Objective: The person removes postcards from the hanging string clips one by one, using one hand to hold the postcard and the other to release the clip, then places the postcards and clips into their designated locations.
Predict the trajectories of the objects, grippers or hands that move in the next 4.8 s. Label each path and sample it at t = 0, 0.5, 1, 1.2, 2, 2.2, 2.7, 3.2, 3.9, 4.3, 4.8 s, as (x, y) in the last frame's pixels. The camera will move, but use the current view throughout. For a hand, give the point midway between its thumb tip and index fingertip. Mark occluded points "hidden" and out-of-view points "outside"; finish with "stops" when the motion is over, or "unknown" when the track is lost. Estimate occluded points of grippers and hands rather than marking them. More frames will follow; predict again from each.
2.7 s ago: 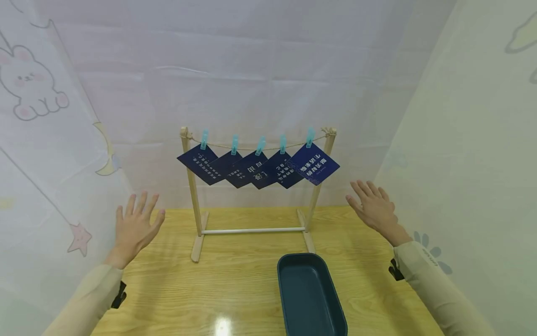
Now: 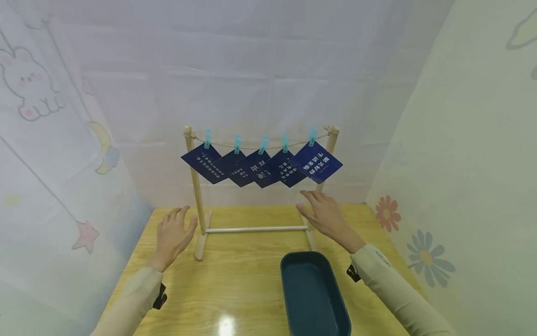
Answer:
left hand: (196, 212) (201, 209) (204, 208) (206, 207) (215, 201) (215, 200) (214, 194) (211, 191) (212, 187) (212, 185) (218, 183)
right hand: (305, 199) (294, 196) (282, 193) (279, 192) (262, 178) (258, 177) (253, 172) (247, 169) (240, 161) (238, 155) (232, 147)

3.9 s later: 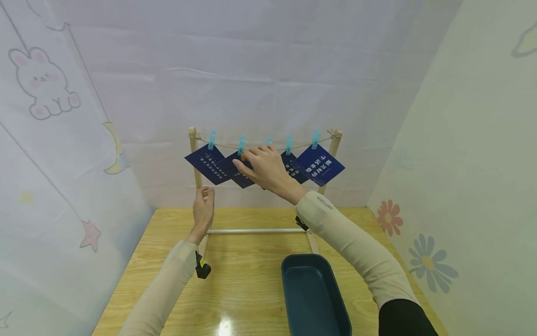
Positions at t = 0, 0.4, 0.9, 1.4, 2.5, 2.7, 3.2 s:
right hand: (244, 162) (242, 157) (236, 149) (229, 141) (217, 134) (216, 133) (212, 133)

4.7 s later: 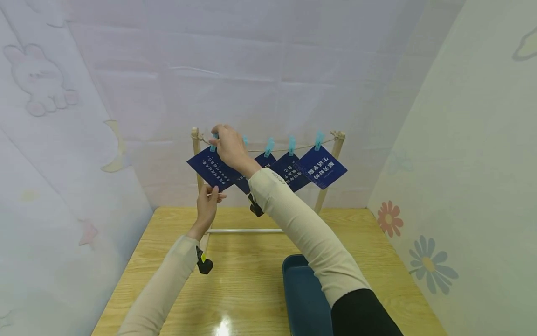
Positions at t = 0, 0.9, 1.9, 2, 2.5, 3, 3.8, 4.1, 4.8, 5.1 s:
light blue plastic clip: (214, 142) (214, 142) (215, 143) (214, 143) (213, 142) (214, 140) (217, 140) (216, 141) (213, 146) (213, 153)
right hand: (216, 135) (221, 137) (223, 137) (222, 137) (222, 133) (223, 131) (225, 132) (224, 134) (220, 143) (221, 149)

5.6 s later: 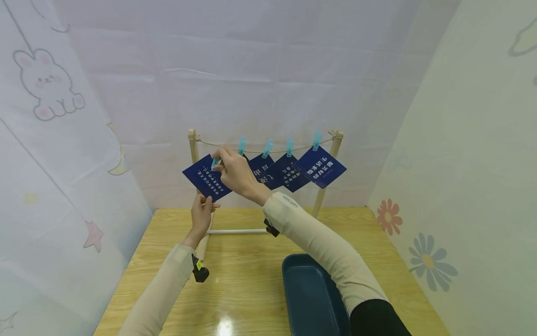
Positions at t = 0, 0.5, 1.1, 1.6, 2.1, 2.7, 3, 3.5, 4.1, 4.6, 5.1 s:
dark blue postcard with white text: (207, 178) (209, 180) (209, 185) (214, 193) (216, 202) (219, 211) (220, 213) (225, 222) (230, 236) (233, 247) (235, 255)
light blue plastic clip: (215, 163) (220, 168) (223, 178) (229, 184) (233, 193) (241, 201) (245, 206) (255, 221) (269, 236) (276, 245) (279, 250)
left hand: (215, 199) (216, 200) (215, 205) (219, 213) (221, 222) (222, 231) (223, 233) (226, 242) (229, 256) (230, 266) (229, 274)
right hand: (220, 161) (223, 166) (228, 177) (231, 183) (235, 192) (239, 202) (241, 206) (251, 223) (266, 241) (274, 250) (279, 256)

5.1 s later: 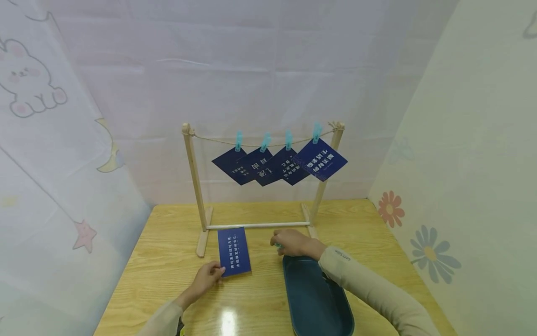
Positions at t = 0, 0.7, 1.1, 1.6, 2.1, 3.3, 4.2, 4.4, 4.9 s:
dark blue postcard with white text: (234, 252) (236, 267) (237, 272) (237, 277) (236, 280) (237, 282) stops
light blue plastic clip: (279, 246) (287, 254) (293, 262) (299, 267) (302, 268) stops
left hand: (229, 271) (230, 286) (231, 291) (230, 295) (229, 300) (228, 303) (227, 298) (226, 293) (232, 283)
right hand: (279, 252) (291, 255) (297, 262) (301, 267) (309, 266) (309, 264) (315, 262) (312, 258) (304, 249)

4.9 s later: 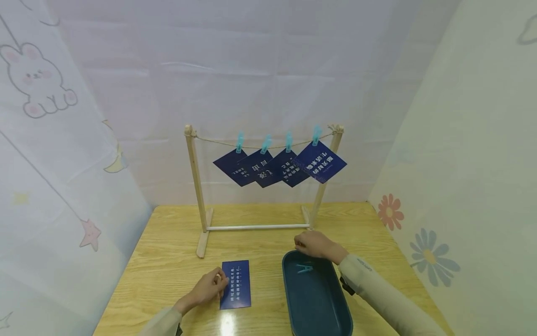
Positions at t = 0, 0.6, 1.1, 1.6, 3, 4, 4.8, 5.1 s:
left hand: (232, 283) (239, 256) (245, 237) (245, 223) (244, 198) (242, 191) (241, 183) (243, 184)
right hand: (303, 250) (290, 235) (280, 223) (270, 210) (249, 153) (244, 137) stops

